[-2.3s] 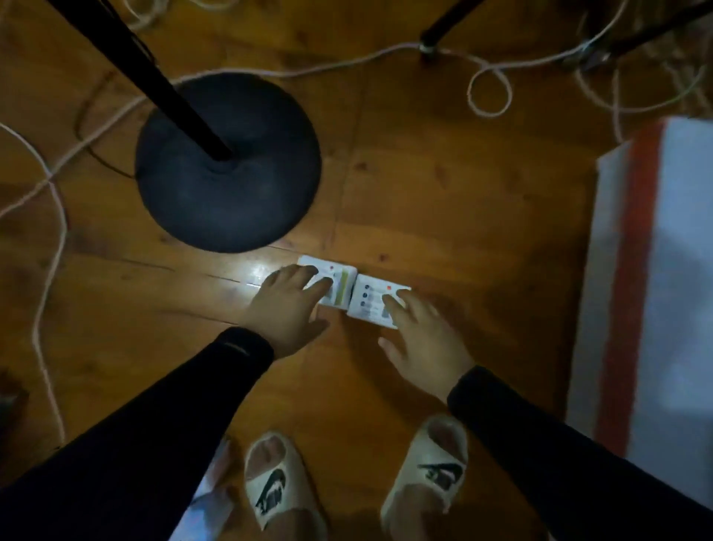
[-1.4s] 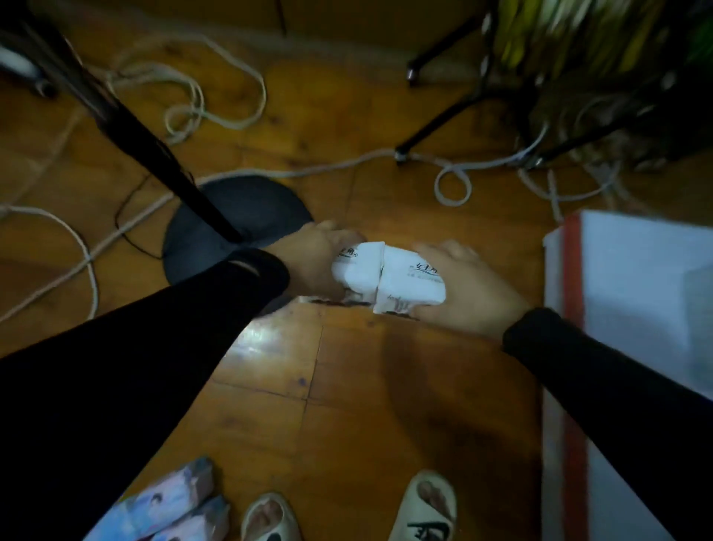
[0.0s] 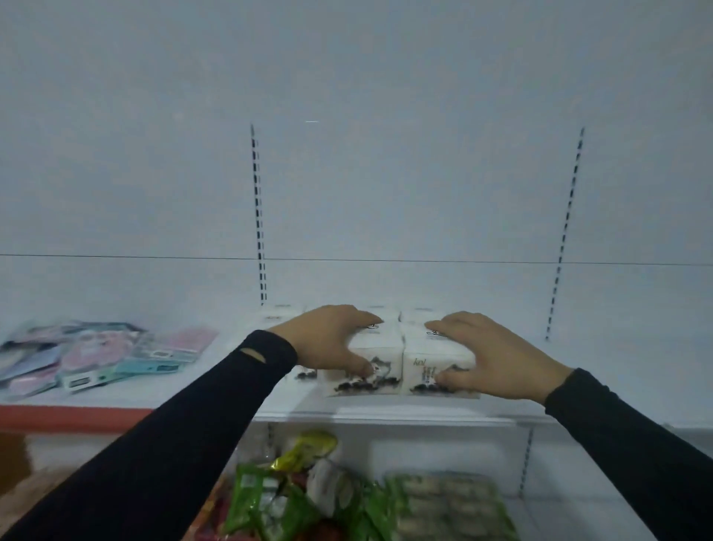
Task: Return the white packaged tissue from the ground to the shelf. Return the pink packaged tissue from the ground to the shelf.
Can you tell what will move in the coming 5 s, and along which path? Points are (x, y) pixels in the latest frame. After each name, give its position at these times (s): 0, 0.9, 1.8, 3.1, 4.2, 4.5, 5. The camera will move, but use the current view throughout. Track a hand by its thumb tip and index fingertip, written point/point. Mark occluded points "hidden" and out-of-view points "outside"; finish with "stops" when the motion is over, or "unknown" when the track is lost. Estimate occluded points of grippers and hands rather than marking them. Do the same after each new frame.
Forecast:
white tissue pack with cat print: (369, 359) (390, 339) (379, 338) stops
white tissue pack with cat print: (436, 359) (435, 339) hidden hidden hidden hidden hidden
left hand: (375, 367)/(383, 313) (382, 337)/(388, 323) (340, 309)/(331, 288) unknown
right hand: (435, 374)/(423, 320) (441, 355)/(434, 319) (396, 332)/(396, 300) unknown

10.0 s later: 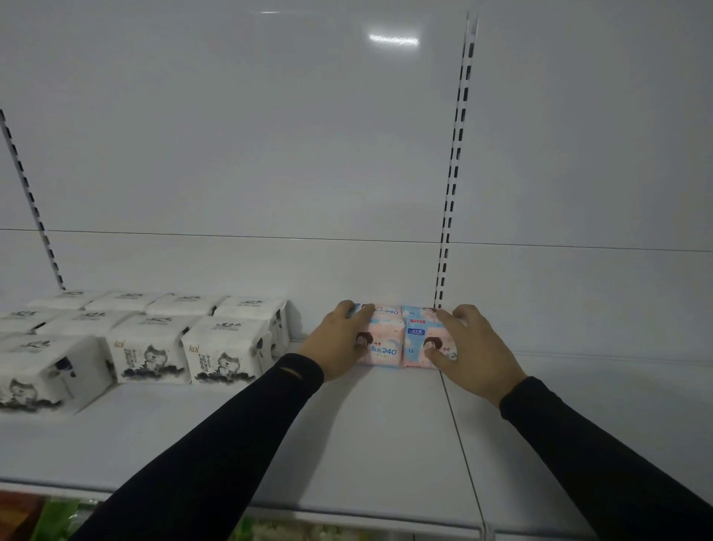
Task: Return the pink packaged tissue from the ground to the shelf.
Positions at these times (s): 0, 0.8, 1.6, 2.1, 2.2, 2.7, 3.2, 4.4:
pink and blue tissue pack: (375, 336) (401, 338) stops
pink and blue tissue pack: (429, 338) (501, 355) stops
left hand: (366, 339)/(370, 301) (333, 334)/(326, 301) unknown
right hand: (427, 343)/(440, 308) (399, 352)/(402, 310) unknown

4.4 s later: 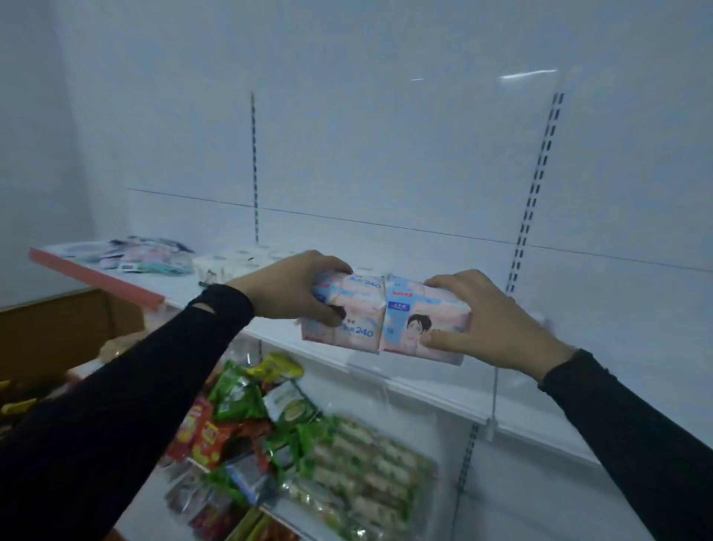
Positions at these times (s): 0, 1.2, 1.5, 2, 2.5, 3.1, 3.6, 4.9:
pink and blue tissue pack: (346, 312) (458, 321) (456, 313) stops
pink and blue tissue pack: (424, 320) (511, 335) (517, 326) stops
left hand: (341, 319)/(350, 273) (449, 327)/(457, 291) (424, 310)/(420, 280) (125, 411)/(119, 396) unknown
right hand: (421, 340)/(422, 284) (507, 353)/(524, 312) (491, 332)/(503, 300) (261, 379)/(267, 336) outside outside outside outside

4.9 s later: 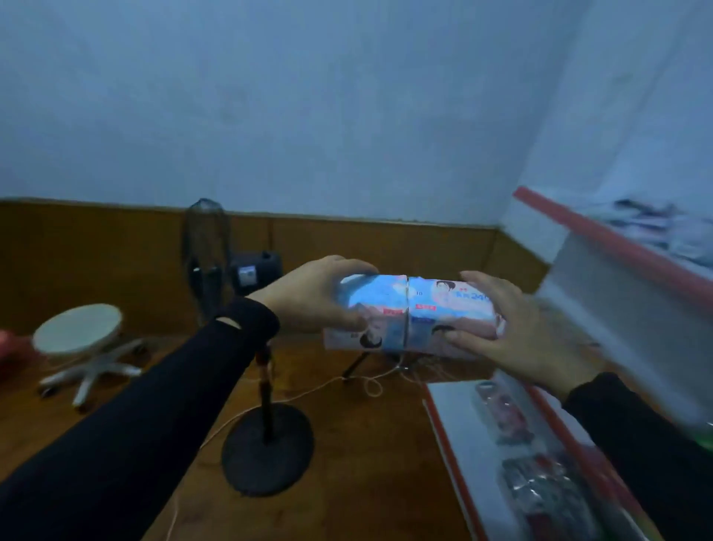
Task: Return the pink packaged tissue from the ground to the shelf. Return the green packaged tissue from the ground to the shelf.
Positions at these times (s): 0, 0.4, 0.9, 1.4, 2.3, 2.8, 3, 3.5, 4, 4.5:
pink and blue tissue pack: (369, 313) outside hidden hidden hidden hidden hidden hidden hidden hidden
pink and blue tissue pack: (451, 318) outside hidden hidden hidden hidden hidden hidden hidden hidden
left hand: (373, 314)/(381, 266) outside unknown
right hand: (445, 336)/(457, 273) outside unknown

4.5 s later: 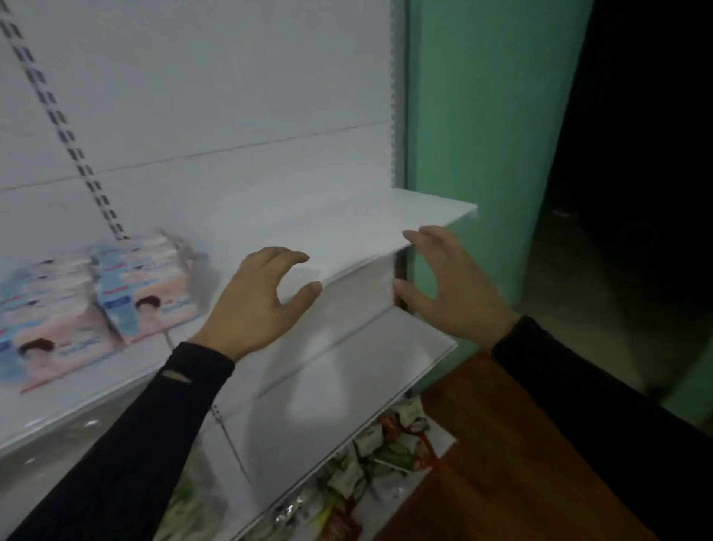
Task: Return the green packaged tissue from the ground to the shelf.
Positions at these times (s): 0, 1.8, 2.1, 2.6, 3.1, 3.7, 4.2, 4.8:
tissue pack with green circles: hidden outside outside outside (609, 210) (347, 238) (322, 240) (306, 231)
tissue pack with green circles: hidden outside outside outside (692, 229) (415, 204) (368, 213) (353, 212)
left hand: (318, 283)/(307, 261) outside outside outside (597, 220)/(607, 212) (369, 243)/(333, 238) (326, 246)/(296, 216) (305, 235)/(281, 208)
right hand: (396, 281)/(408, 233) outside outside outside (702, 227)/(700, 210) (417, 199)/(409, 186) (367, 205)/(355, 193) (361, 216)/(345, 181)

